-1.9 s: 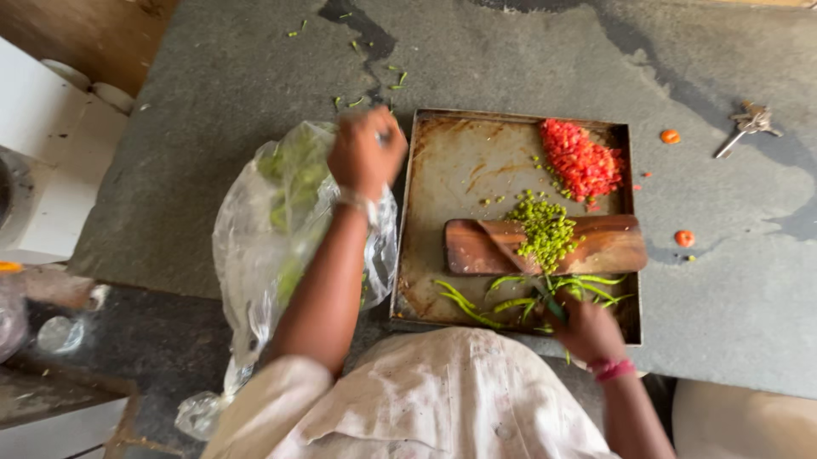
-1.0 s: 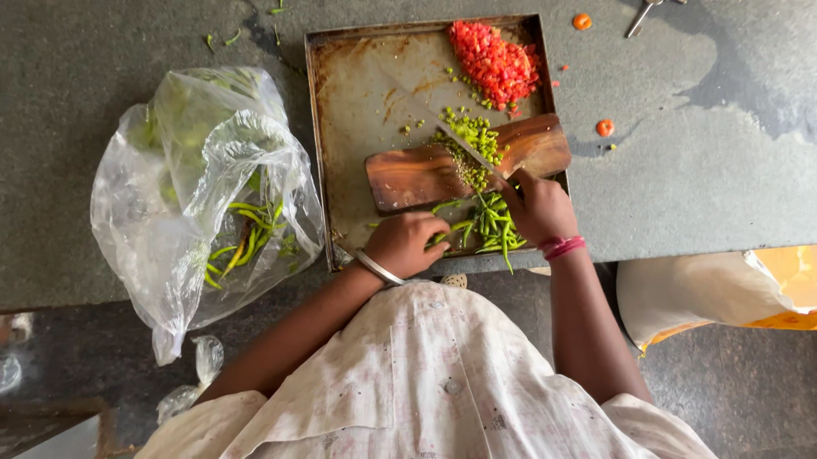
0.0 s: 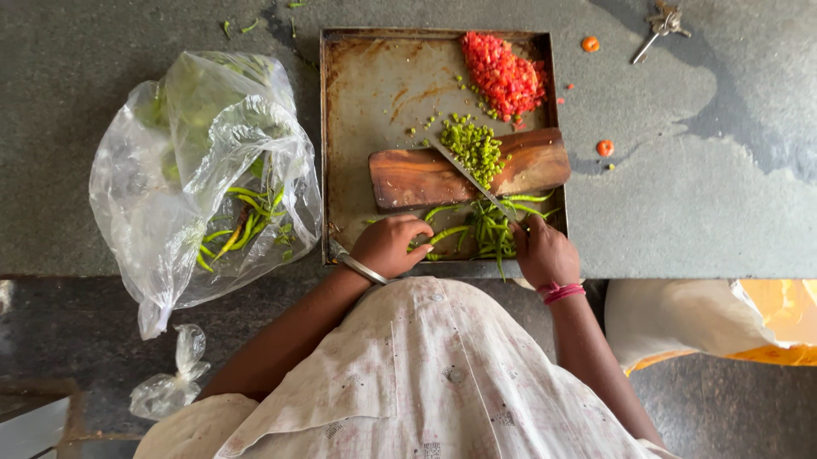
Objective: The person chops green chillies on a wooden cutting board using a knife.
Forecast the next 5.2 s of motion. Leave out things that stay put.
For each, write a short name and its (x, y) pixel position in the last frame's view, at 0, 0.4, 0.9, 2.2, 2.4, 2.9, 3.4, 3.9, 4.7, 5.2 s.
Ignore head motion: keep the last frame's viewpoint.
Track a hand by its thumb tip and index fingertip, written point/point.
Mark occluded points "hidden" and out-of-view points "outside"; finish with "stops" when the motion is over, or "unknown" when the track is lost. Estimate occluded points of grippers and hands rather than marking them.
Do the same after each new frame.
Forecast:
long knife with green handle: (479, 186) (469, 176) (422, 171) (423, 140) (430, 151) (496, 162) (472, 174) (462, 172) (452, 196) (439, 182)
green chilli: (440, 236) (432, 239) (419, 230) (437, 212) (435, 186) (442, 199) (429, 207) stops
left hand: (430, 248)/(427, 236) (430, 256)/(427, 242) (422, 245)/(430, 221) (435, 209)/(443, 198) (427, 188)/(426, 174) (434, 205)/(425, 195) (424, 213)/(417, 203) (435, 206)/(439, 204) (441, 211)/(437, 206) (442, 210)/(437, 205)
right hand: (512, 225)/(528, 229) (504, 201)/(508, 197) (465, 222)/(475, 214) (470, 190)/(483, 190) (474, 205)/(486, 210) (514, 226)/(517, 223) (508, 240)/(511, 245) (501, 240)/(501, 246) (472, 249)/(485, 244) (458, 247)/(471, 241)

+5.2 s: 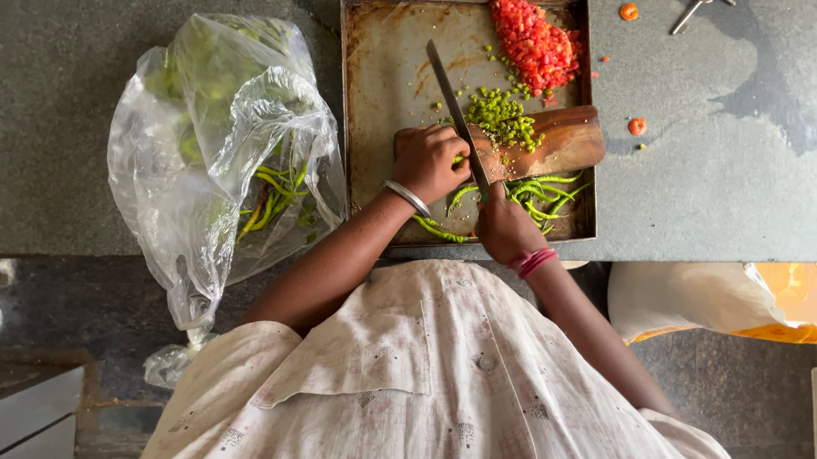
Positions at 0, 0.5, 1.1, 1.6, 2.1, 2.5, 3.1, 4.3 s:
long knife with green handle: (465, 131) (470, 137) (494, 131) (488, 141) (498, 128) (488, 131) (489, 124) (469, 123)
green chilli: (457, 159) (460, 158) (465, 158) (467, 155) (474, 159) (444, 152) (450, 148) (462, 166)
left hand: (467, 161)/(462, 156) (466, 164)/(460, 154) (464, 163)/(466, 147) (469, 165)/(471, 148) (480, 166)/(468, 155) (442, 111)/(438, 108) (440, 139)/(425, 130) (471, 175)/(465, 167)
right hand: (483, 205)/(498, 199) (488, 206)/(501, 200) (511, 210)/(521, 205) (507, 214)/(519, 209) (510, 201)/(523, 203) (505, 202)/(515, 199) (507, 195)/(517, 189) (492, 191)/(504, 184)

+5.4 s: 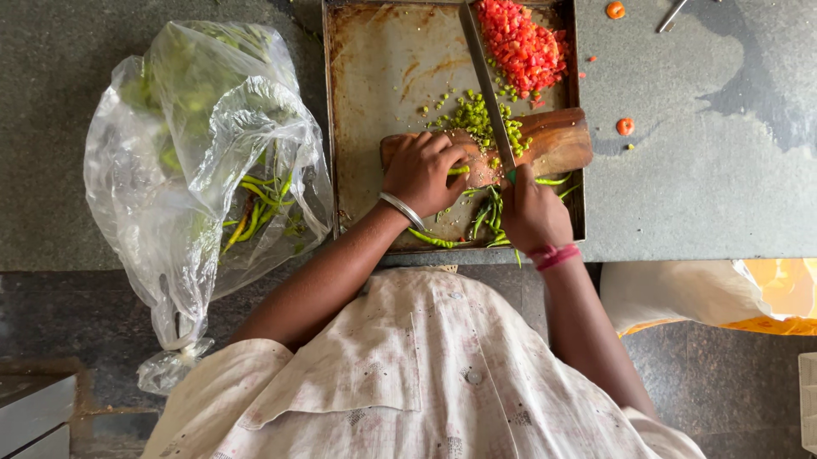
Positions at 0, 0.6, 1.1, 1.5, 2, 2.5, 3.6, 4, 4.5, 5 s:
long knife with green handle: (492, 105) (482, 127) (466, 133) (463, 126) (463, 117) (481, 139) (466, 114) (459, 128) (465, 118) (477, 132)
right hand: (504, 184)/(517, 183) (498, 188)/(510, 189) (484, 205)/(500, 201) (481, 205)/(497, 197) (481, 203)/(496, 198) (498, 194)/(490, 208) (486, 196)/(499, 198) (480, 198)/(494, 195) (486, 197)/(496, 193) (496, 192)/(490, 207)

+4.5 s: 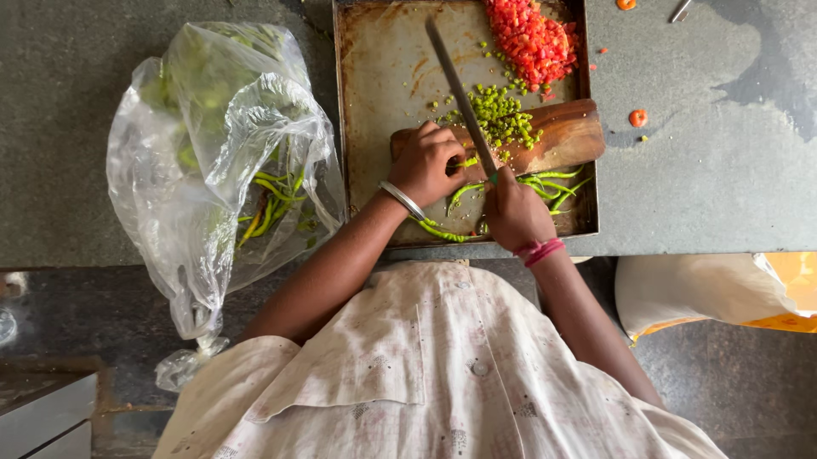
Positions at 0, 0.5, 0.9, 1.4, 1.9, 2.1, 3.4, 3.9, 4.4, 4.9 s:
long knife with green handle: (467, 112) (480, 125) (479, 141) (489, 108) (463, 120) (461, 115) (458, 120) (464, 114) (459, 121) (470, 108)
right hand: (489, 190)/(500, 187) (499, 186)/(494, 201) (503, 194)/(496, 209) (503, 189)/(509, 189) (483, 191)/(498, 190) (484, 191)/(498, 187) (482, 193)/(497, 191) (485, 193)/(499, 190) stops

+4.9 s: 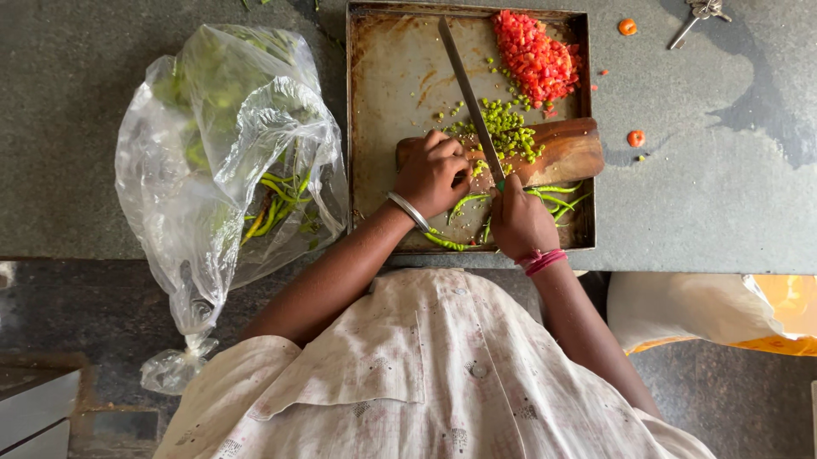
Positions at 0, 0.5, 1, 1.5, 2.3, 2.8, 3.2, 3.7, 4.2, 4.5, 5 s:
long knife with green handle: (476, 117) (462, 131) (456, 129) (466, 130) (461, 126) (463, 125) (469, 125) (464, 136) (506, 132) (484, 141) (485, 169)
green chilli: (470, 170) (466, 176) (469, 176) (469, 176) (467, 179) (468, 177) (467, 185) (320, 48) hidden hidden hidden
green chilli: hidden hidden hidden hidden hidden hidden hidden (404, 211) (428, 220) (446, 230) (443, 229)
left hand: (468, 177)/(463, 174) (469, 178)/(463, 176) (467, 180)/(470, 170) (473, 180)/(462, 173) (469, 181)/(461, 180) (468, 178)/(463, 176) (469, 186)/(460, 187) (319, 51)/(322, 50) (424, 219)/(424, 216) (435, 229)/(434, 223) (435, 229)/(434, 224)
right hand: (493, 194)/(506, 194) (483, 207)/(499, 199) (482, 198)/(497, 194) (484, 200)/(498, 197) (482, 194)/(496, 193) (484, 196)/(499, 193) (487, 196)/(500, 197) (496, 204)/(506, 197) (531, 204)/(542, 206) (521, 213)/(533, 211) (527, 228)/(535, 215)

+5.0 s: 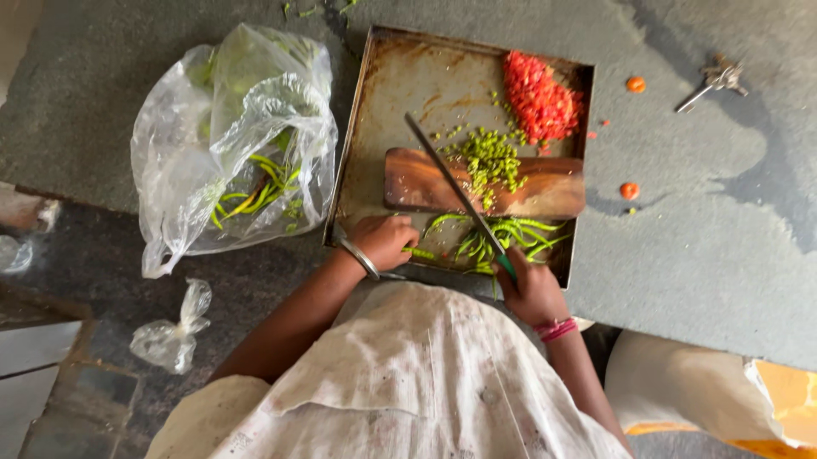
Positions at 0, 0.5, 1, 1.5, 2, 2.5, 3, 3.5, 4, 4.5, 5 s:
long knife with green handle: (465, 201) (482, 192) (479, 195) (469, 163) (463, 163) (460, 155) (458, 150) (452, 153) stops
green chilli: (419, 252) (422, 197) (442, 195) (447, 196) (436, 196) (433, 197) (434, 196) (433, 198) (431, 196) (436, 193) (440, 196)
left hand: (408, 251)/(409, 245) (411, 184)/(419, 181) (421, 195)/(427, 188) (431, 198)/(439, 194) (429, 202)/(436, 192) (430, 203)/(435, 194) (432, 202)/(437, 193) (435, 203)/(436, 194) (436, 201)/(437, 194) (433, 202)/(434, 195) (428, 202)/(435, 194)
right hand: (495, 267)/(506, 255) (501, 268)/(509, 264) (492, 262)/(502, 260) (465, 239)/(483, 229) (459, 231)/(477, 229) (452, 225)/(468, 225) (454, 224)/(469, 223) (454, 224)/(470, 225) (455, 225)/(472, 220) (449, 227)/(467, 222) (449, 226)/(464, 225)

